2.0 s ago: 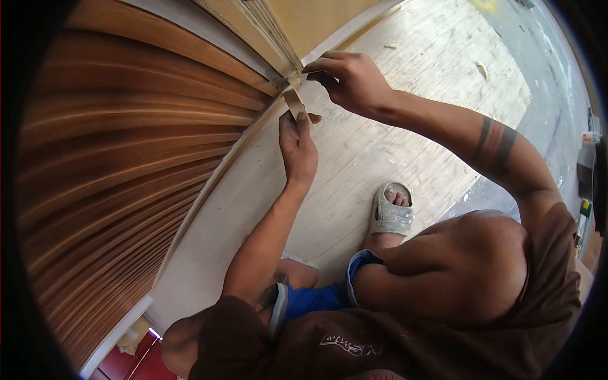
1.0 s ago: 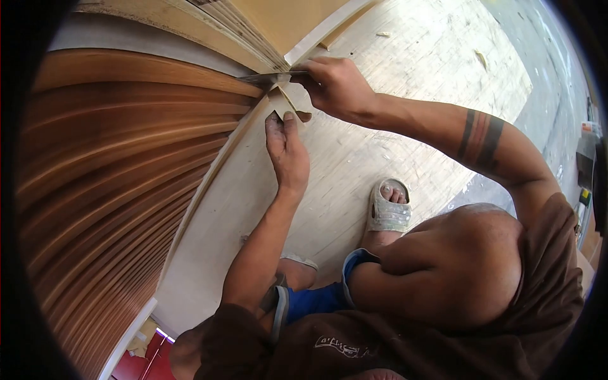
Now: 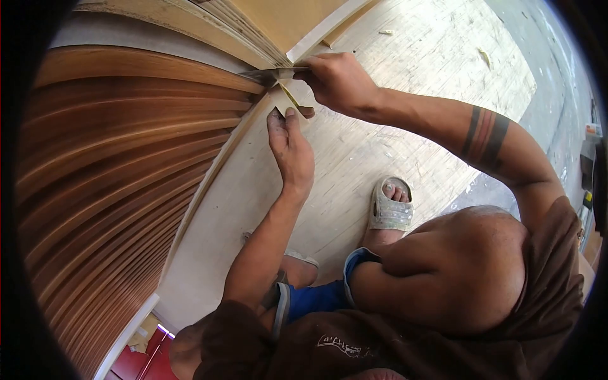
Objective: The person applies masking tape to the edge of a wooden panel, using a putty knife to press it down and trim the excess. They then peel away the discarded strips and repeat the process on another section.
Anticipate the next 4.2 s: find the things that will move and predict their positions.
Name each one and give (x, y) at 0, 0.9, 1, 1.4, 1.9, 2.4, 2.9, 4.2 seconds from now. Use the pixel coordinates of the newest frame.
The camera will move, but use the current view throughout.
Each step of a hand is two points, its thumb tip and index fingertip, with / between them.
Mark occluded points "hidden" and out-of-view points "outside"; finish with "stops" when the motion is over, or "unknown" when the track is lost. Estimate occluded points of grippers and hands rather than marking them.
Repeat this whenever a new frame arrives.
roll of masking tape: (284, 103) (284, 103) (283, 103) (280, 104) (282, 106) (279, 106) (279, 106) (294, 122)
flat metal putty knife: (274, 73) (273, 76) (274, 76) (273, 75) (301, 80) (278, 83) (288, 81) (261, 115)
right hand: (304, 75)/(296, 68) (304, 78)/(296, 71) (304, 79)/(297, 71) (302, 79)/(299, 74) (310, 85)/(299, 76) (303, 91)/(293, 83) (304, 87)/(303, 86) (283, 122)/(274, 106)

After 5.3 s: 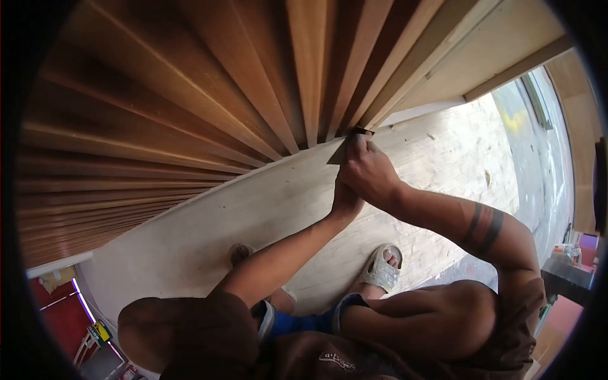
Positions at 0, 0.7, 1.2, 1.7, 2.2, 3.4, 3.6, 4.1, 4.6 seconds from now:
roll of masking tape: hidden hidden (287, 272) (256, 249) (205, 259) (237, 260) stops
flat metal putty knife: (344, 150) (355, 127) (358, 170) (404, 187) (394, 161) (374, 200) stops
left hand: (373, 174)/(363, 155) (366, 159)/(362, 160) (282, 286)/(285, 270) (266, 254)/(257, 250) (207, 246)/(204, 249) (237, 244)/(236, 244) stops
right hand: (353, 168)/(357, 157) (352, 157)/(353, 158) (361, 189)/(365, 191) (416, 192)/(409, 181) (398, 167)/(396, 164) (356, 157)/(352, 137) (369, 147)/(358, 137) (366, 169)/(354, 133) (368, 166)/(352, 135)

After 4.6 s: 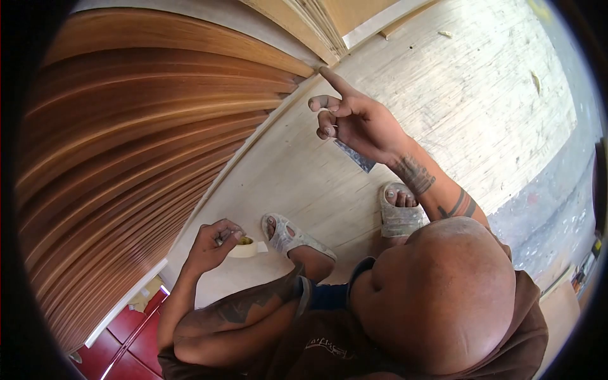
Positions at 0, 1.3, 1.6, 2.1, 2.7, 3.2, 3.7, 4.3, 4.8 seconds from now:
flat metal putty knife: (356, 155) (356, 155) (356, 155) (356, 155) (356, 155) (356, 155) (356, 155) (355, 145) (367, 83)
right hand: (339, 110)/(318, 71) (324, 102)/(314, 65) (312, 108)/(314, 67) (317, 99)/(311, 66) (325, 76)/(327, 70) (344, 93)/(314, 70) (339, 84)/(326, 76) (368, 143)/(374, 104) (363, 97)/(368, 81)

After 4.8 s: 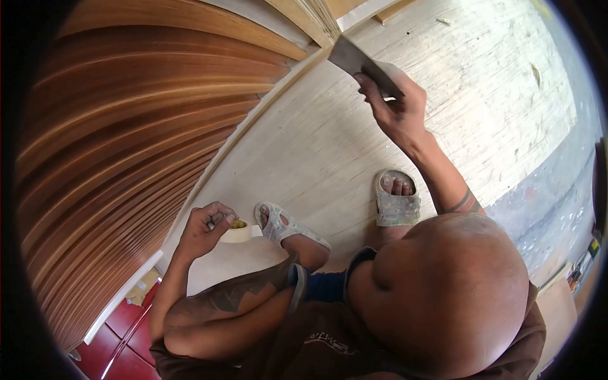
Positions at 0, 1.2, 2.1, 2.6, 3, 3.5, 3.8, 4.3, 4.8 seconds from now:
roll of masking tape: (236, 231) (234, 231) (234, 233) (235, 232) (235, 231) (236, 231) (235, 234) (237, 236) (229, 241)
flat metal putty knife: (361, 65) (338, 54) (335, 62) (335, 54) (342, 61) (331, 64) (331, 56) (326, 61) (297, 158)
left hand: (231, 216)/(232, 216) (229, 216)/(230, 217) (229, 219)/(230, 218) (229, 218)/(230, 219) (232, 217)/(231, 217) (232, 218)/(232, 217) (232, 220)/(231, 219) (234, 222)/(234, 223) (218, 247)/(221, 245)
right hand: (357, 80)/(362, 63) (342, 63)/(337, 48) (342, 64)/(336, 47) (337, 63)/(332, 52) (346, 68)/(338, 48) (344, 66)/(331, 50) (339, 72)/(335, 48) (339, 67)/(330, 48) (299, 148)/(305, 153)

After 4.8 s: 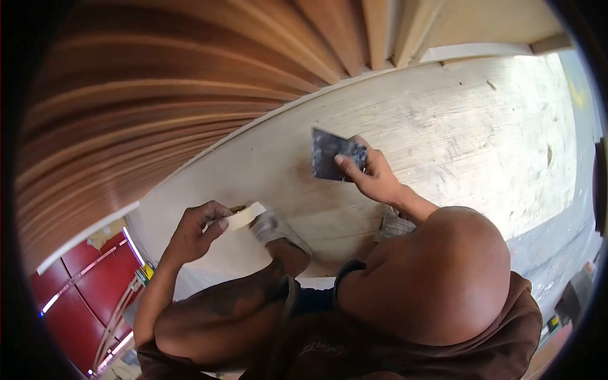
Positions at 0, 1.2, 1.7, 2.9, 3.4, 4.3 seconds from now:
roll of masking tape: (237, 216) (275, 185) (300, 168) (351, 115) (346, 113) (336, 110)
flat metal putty knife: (336, 156) (349, 221) (364, 203) (393, 119) (386, 111) (382, 106)
left hand: (224, 219)/(227, 218) (272, 206)/(266, 188) (293, 190)/(293, 176) (377, 132)/(367, 120) (376, 128)/(362, 118) (368, 118)/(352, 115)
right hand: (345, 148)/(345, 154) (309, 167)/(312, 164) (327, 164)/(328, 158) (398, 77)/(400, 69) (394, 73)/(397, 63) (391, 72)/(396, 65)

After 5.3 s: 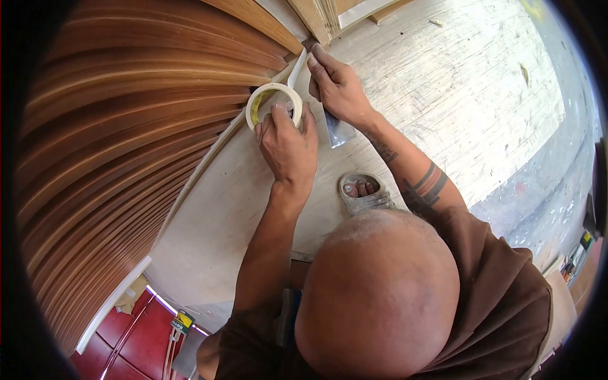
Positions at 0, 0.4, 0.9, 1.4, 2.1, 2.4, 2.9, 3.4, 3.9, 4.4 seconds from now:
roll of masking tape: (274, 109) (274, 109) (274, 109) (274, 108) (272, 108) (272, 108) (276, 106) (283, 108) (286, 157) (278, 145)
flat metal putty knife: (337, 128) (359, 127) (339, 126) (351, 124) (334, 109) (331, 106) (326, 104) stops
left hand: (308, 105)/(290, 106) (306, 105)/(290, 106) (307, 105)/(290, 106) (309, 104)/(291, 103) (301, 90)/(283, 98) (301, 89)/(283, 98) (312, 93)/(292, 99) (306, 131)/(291, 112) (313, 168)/(296, 167) (307, 159)/(298, 147)
right hand: (309, 59)/(300, 50) (336, 56)/(322, 46) (325, 68)/(311, 45) (326, 63)/(318, 45) (304, 61)/(310, 50) (304, 57)/(309, 46) (296, 57)/(306, 47) (293, 57)/(307, 47) stops

